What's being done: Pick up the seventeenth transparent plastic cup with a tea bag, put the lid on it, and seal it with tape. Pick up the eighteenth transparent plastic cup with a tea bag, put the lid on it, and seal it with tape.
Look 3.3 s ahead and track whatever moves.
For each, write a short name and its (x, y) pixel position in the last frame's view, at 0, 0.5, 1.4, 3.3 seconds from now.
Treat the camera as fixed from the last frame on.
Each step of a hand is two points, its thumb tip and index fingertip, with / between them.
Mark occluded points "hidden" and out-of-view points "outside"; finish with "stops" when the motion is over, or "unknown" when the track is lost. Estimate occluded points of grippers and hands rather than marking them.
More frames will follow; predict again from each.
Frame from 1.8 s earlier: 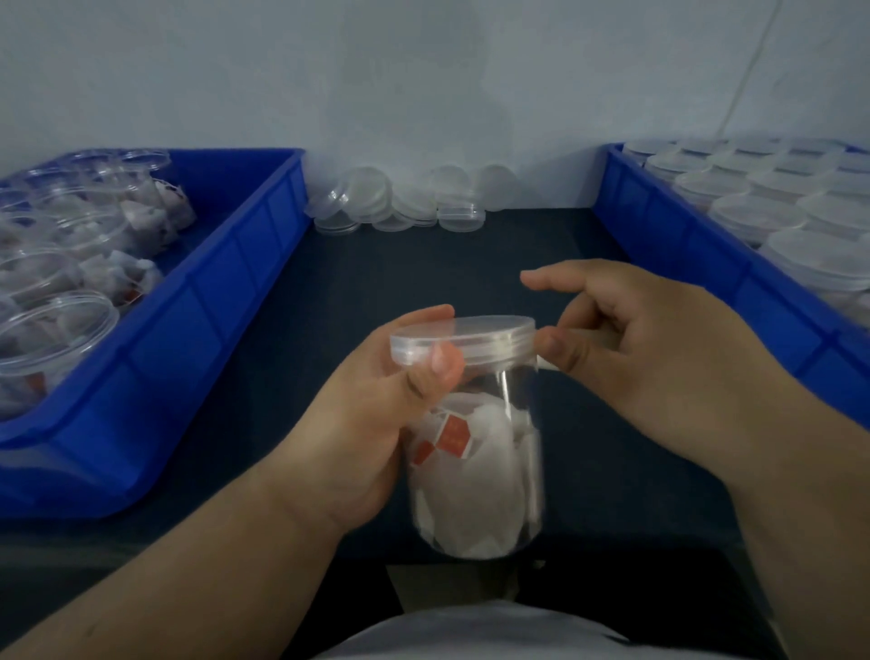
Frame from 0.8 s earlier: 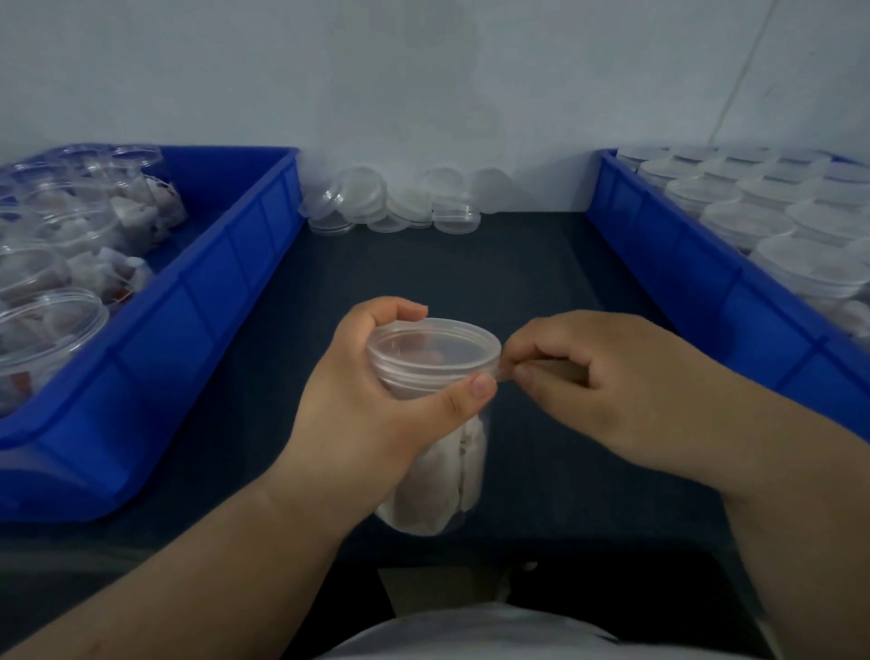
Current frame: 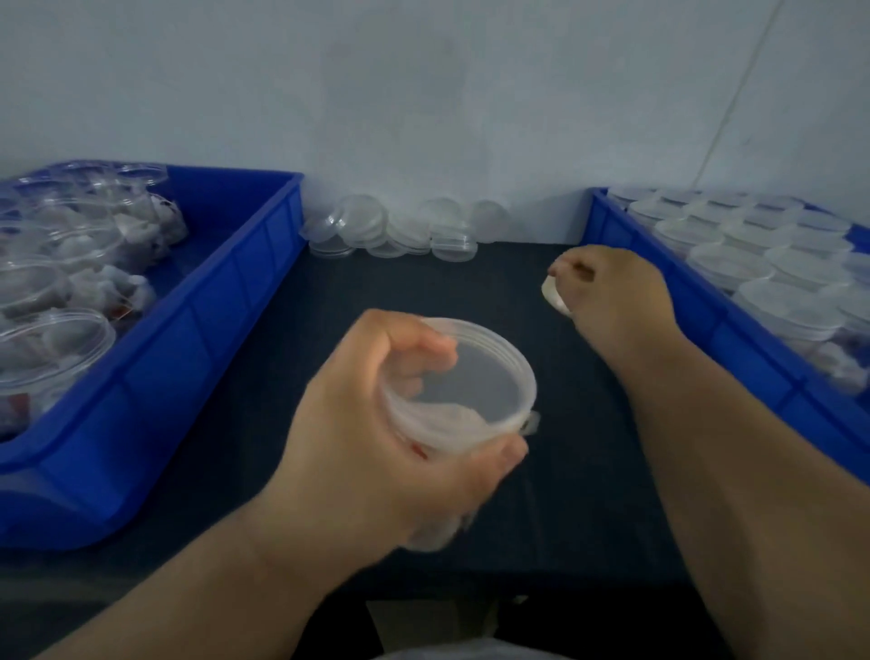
lidded clear plastic cup with tea bags: (451, 429) (421, 415) (470, 483) hidden
roll of clear tape: (560, 293) (525, 404) hidden (520, 415)
left hand: (517, 458)/(452, 345) (405, 327)/(399, 314) (482, 481)/(434, 291) unknown
right hand: (564, 266)/(548, 285) (469, 461)/(455, 393) (504, 471)/(454, 375) unknown

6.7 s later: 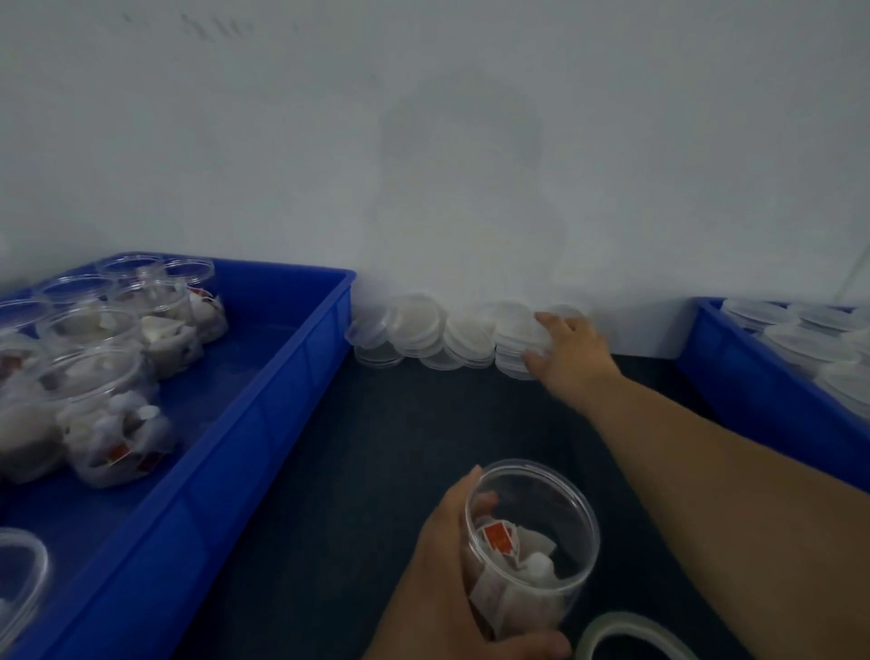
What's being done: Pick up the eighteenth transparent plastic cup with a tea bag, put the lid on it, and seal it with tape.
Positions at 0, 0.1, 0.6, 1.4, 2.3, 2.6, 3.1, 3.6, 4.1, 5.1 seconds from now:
clear plastic cup with tea bags: (527, 555) (528, 555) (531, 553) (536, 550) (526, 610) (525, 594) (522, 597) (523, 601) (523, 604) (513, 597)
round translucent plastic lid: hidden hidden hidden (648, 432) outside outside outside outside outside outside
right hand: (525, 350)/(539, 314) (511, 355)/(524, 325) (527, 345)/(527, 329) (702, 478)/(707, 372) outside outside outside/(516, 656) outside/(525, 648) outside/(544, 643) outside

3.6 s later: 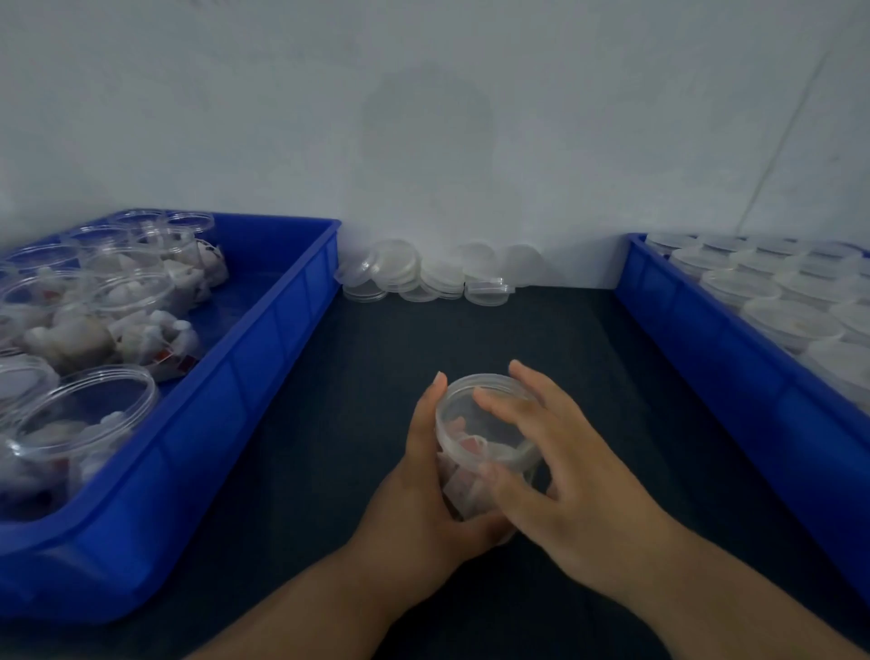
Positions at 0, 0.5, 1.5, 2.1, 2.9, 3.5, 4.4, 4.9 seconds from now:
left hand: (517, 518)/(423, 377) (522, 520)/(431, 376) (525, 526)/(464, 392) (523, 526)/(466, 393) (519, 519)/(465, 394) (527, 513)/(468, 386) (526, 520)/(456, 392) (531, 524)/(468, 392)
right hand: (475, 473)/(463, 390) (483, 466)/(470, 372) (441, 483)/(479, 397) (442, 485)/(464, 405) (457, 501)/(430, 406) (490, 472)/(445, 414) (469, 484)/(478, 366) (467, 493)/(492, 379)

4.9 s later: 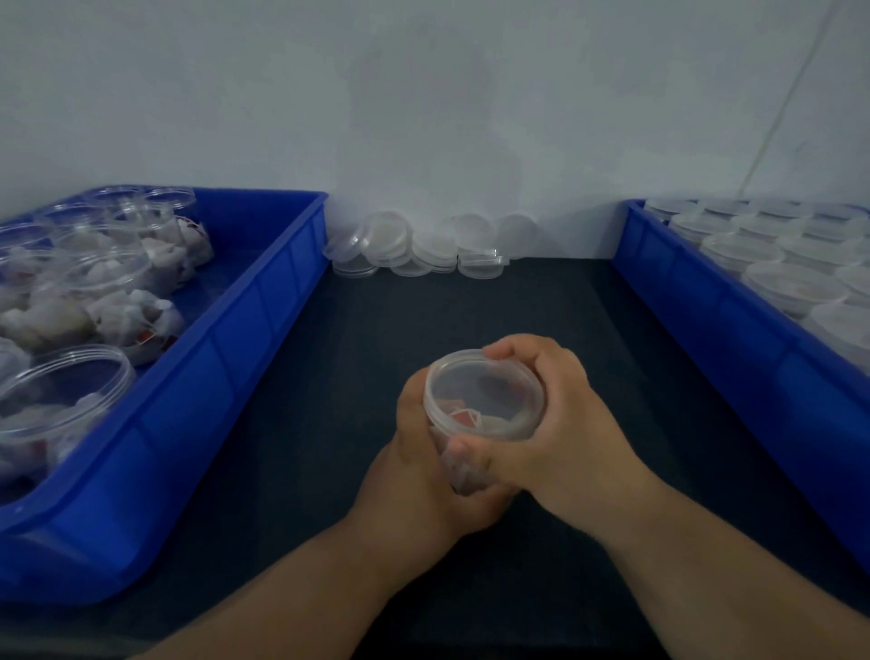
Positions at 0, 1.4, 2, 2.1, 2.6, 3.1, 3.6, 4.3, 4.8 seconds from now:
clear plastic cup with tea bags: (478, 429) (463, 403) (480, 411) (480, 411) (480, 411) (480, 411) (480, 411) (469, 411) (505, 423)
roll of clear tape: hidden (548, 448) (586, 400) (581, 408) (573, 429) (577, 439) (652, 430) (587, 387) (682, 398)
round translucent plastic lid: (484, 393) (465, 362) (475, 362) (475, 362) (475, 362) (475, 362) (475, 362) (473, 360) (504, 330)
left hand: (523, 496)/(457, 364) (499, 470)/(417, 342) (557, 447)/(528, 341) (543, 442)/(521, 356) (496, 406)/(499, 391) (499, 416)/(505, 405) (531, 498)/(529, 505) (514, 428)/(441, 298) (570, 428)/(471, 312)
right hand: (455, 466)/(481, 349) (534, 486)/(538, 458) (573, 476)/(573, 464) (563, 481)/(565, 469) (553, 515)/(559, 499) (555, 535)/(560, 521) (598, 468)/(555, 394) (541, 396)/(540, 416) (593, 381)/(592, 422)

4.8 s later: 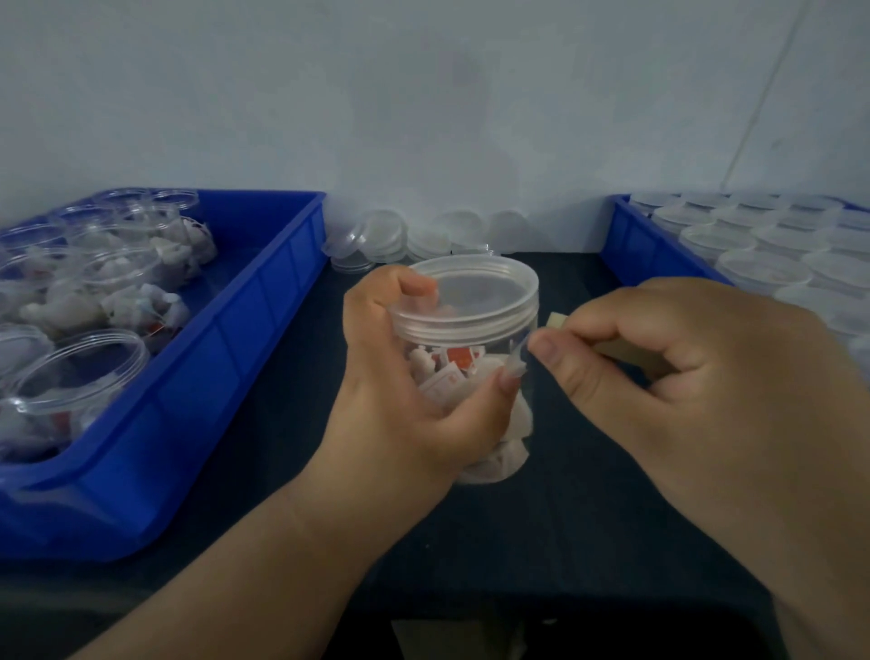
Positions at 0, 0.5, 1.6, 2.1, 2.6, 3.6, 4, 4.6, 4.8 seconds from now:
clear plastic cup with tea bags: (469, 372) (459, 386) (478, 440) (481, 449) (501, 469) (484, 464) (506, 483) (494, 450) (484, 453)
roll of clear tape: (612, 346) (609, 355) (616, 382) (658, 365) (643, 356) (682, 381) (656, 366) (634, 371) (628, 377)
round translucent plastic lid: (465, 293) (459, 305) (480, 339) (472, 342) (500, 348) (482, 352) (496, 354) (492, 353) (484, 353)
left hand: (527, 379)/(444, 284) (559, 394)/(432, 276) (496, 371)/(466, 314) (452, 366)/(451, 328) (458, 371)/(464, 326) (501, 383)/(453, 314) (492, 357)/(514, 357) (512, 404)/(471, 315) (521, 394)/(465, 316)
right hand: (538, 332)/(545, 373) (527, 339)/(535, 382) (574, 328)/(539, 249) (597, 358)/(576, 258) (584, 341)/(571, 255) (624, 364)/(586, 251) (593, 362)/(578, 256) (564, 363)/(559, 261) (573, 384)/(550, 258)

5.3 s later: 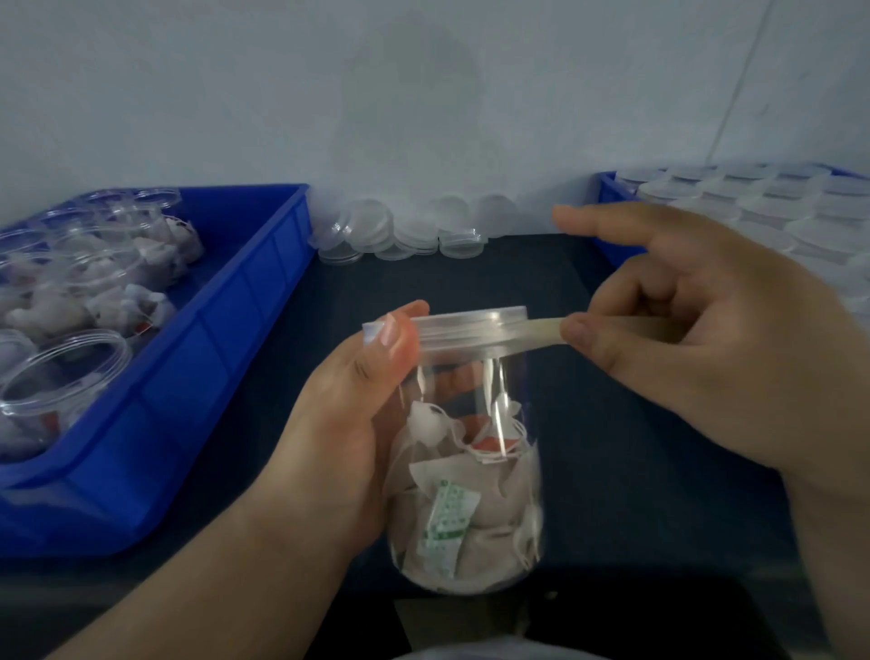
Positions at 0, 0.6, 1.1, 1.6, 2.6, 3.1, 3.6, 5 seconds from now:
clear plastic cup with tea bags: (458, 452) (461, 427) (437, 432) (460, 451) (428, 443) (450, 455) (438, 459) (396, 437)
roll of clear tape: (631, 329) (601, 334) (597, 350) (603, 332) (595, 351) (570, 355) (552, 393) (536, 396)
round translucent plastic lid: (446, 331) (462, 322) (437, 331) (450, 332) (421, 340) (442, 346) (440, 378) (369, 348)
left hand: (428, 341)/(457, 314) (410, 323)/(449, 299) (465, 373)/(449, 319) (447, 358)/(482, 356) (446, 377)/(387, 297) (448, 378)/(461, 334) (510, 440)/(438, 324) (409, 382)/(380, 325)
right hand: (563, 334)/(553, 212) (539, 328)/(531, 218) (549, 350)/(507, 235) (559, 340)/(533, 232) (544, 356)/(502, 292) (520, 357)/(486, 305) (502, 399)/(484, 381) (488, 436)/(473, 364)

